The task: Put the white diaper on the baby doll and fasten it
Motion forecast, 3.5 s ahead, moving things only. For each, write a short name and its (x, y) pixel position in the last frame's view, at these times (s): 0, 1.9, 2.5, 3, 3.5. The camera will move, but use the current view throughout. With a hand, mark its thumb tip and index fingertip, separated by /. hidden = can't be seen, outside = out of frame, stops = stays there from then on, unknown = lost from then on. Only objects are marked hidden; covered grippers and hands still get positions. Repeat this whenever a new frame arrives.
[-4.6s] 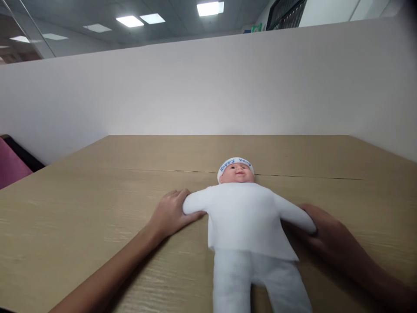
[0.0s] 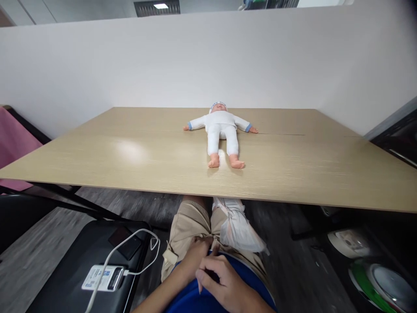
white diaper: (237, 226) (231, 222) (226, 213) (226, 214) (226, 210)
right hand: (195, 272)/(199, 294) (241, 228)/(239, 212) (236, 219)/(231, 218) (250, 194)/(252, 181) (215, 191)/(212, 173)

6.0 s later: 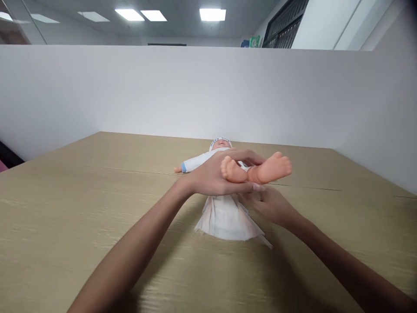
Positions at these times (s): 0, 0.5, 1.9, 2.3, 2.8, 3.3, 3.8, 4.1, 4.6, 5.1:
baby doll in white outfit: (227, 165) (229, 177) (225, 176) stops
white diaper: (226, 210) (229, 210) (229, 210) (229, 208) (228, 180) (225, 182) (224, 183) (225, 187) stops
left hand: (263, 192)/(271, 174) (221, 225)/(235, 205) (210, 231)/(213, 220) (212, 218)/(216, 216) (221, 158)/(219, 163) (219, 162)/(217, 167) (204, 156)/(204, 162) (245, 170)/(242, 172) (247, 182)/(241, 172) (247, 182)/(241, 172)
right hand: (245, 189)/(246, 188) (266, 216)/(248, 208) (246, 238)/(237, 215) (255, 224)/(244, 220) (241, 164)/(238, 170) (236, 165)/(231, 171) (254, 182)/(256, 184) (254, 188)/(259, 190) (259, 180)/(263, 191) (251, 171)/(254, 176)

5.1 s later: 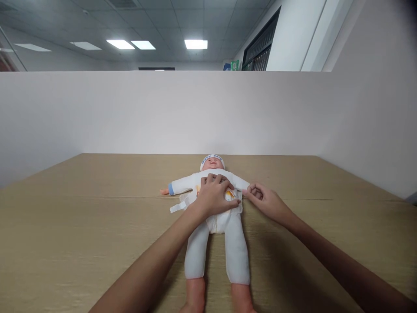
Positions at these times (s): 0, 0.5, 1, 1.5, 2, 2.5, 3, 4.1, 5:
left hand: (240, 202)/(233, 191) (239, 200)/(234, 190) (246, 203)/(235, 191) (243, 205)/(238, 188) (245, 211)/(238, 198) (241, 204)/(236, 167) (213, 177)/(216, 165) (191, 192)/(181, 202) (208, 184)/(201, 195)
right hand: (242, 190)/(246, 194) (244, 204)/(245, 207) (249, 199)/(252, 212) (250, 202)/(260, 212) (248, 196)/(255, 208) (227, 186)/(234, 195) (234, 207)/(227, 191) (200, 199)/(207, 196) (199, 196)/(209, 195)

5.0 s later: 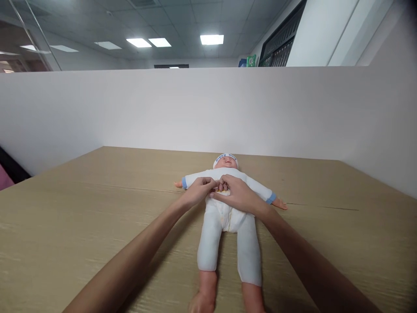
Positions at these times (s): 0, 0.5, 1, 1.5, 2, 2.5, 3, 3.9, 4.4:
left hand: (222, 181)/(213, 192) (219, 186)/(219, 183) (221, 191)/(218, 190) (221, 195)/(220, 189) (220, 195)/(221, 187) (218, 207)/(227, 190) (218, 212)/(230, 193) (223, 229)/(214, 233) (224, 226)/(218, 226)
right hand: (211, 193)/(221, 193) (221, 187)/(229, 192) (217, 187)/(227, 192) (226, 185)/(232, 191) (226, 185)/(228, 183) (250, 209)/(243, 189) (239, 229)/(228, 211) (234, 237)/(231, 233) (231, 234)/(233, 230)

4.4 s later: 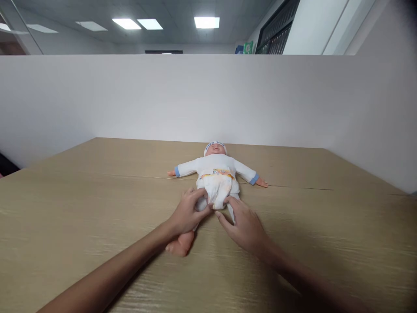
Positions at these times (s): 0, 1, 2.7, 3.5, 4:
left hand: (213, 204)/(209, 205) (212, 194)/(213, 195) (213, 199)/(215, 195) (192, 175)/(191, 169) (195, 171)/(188, 168)
right hand: (220, 211)/(222, 208) (226, 203)/(226, 203) (225, 204)/(227, 208) (243, 177)/(244, 167) (238, 173)/(242, 171)

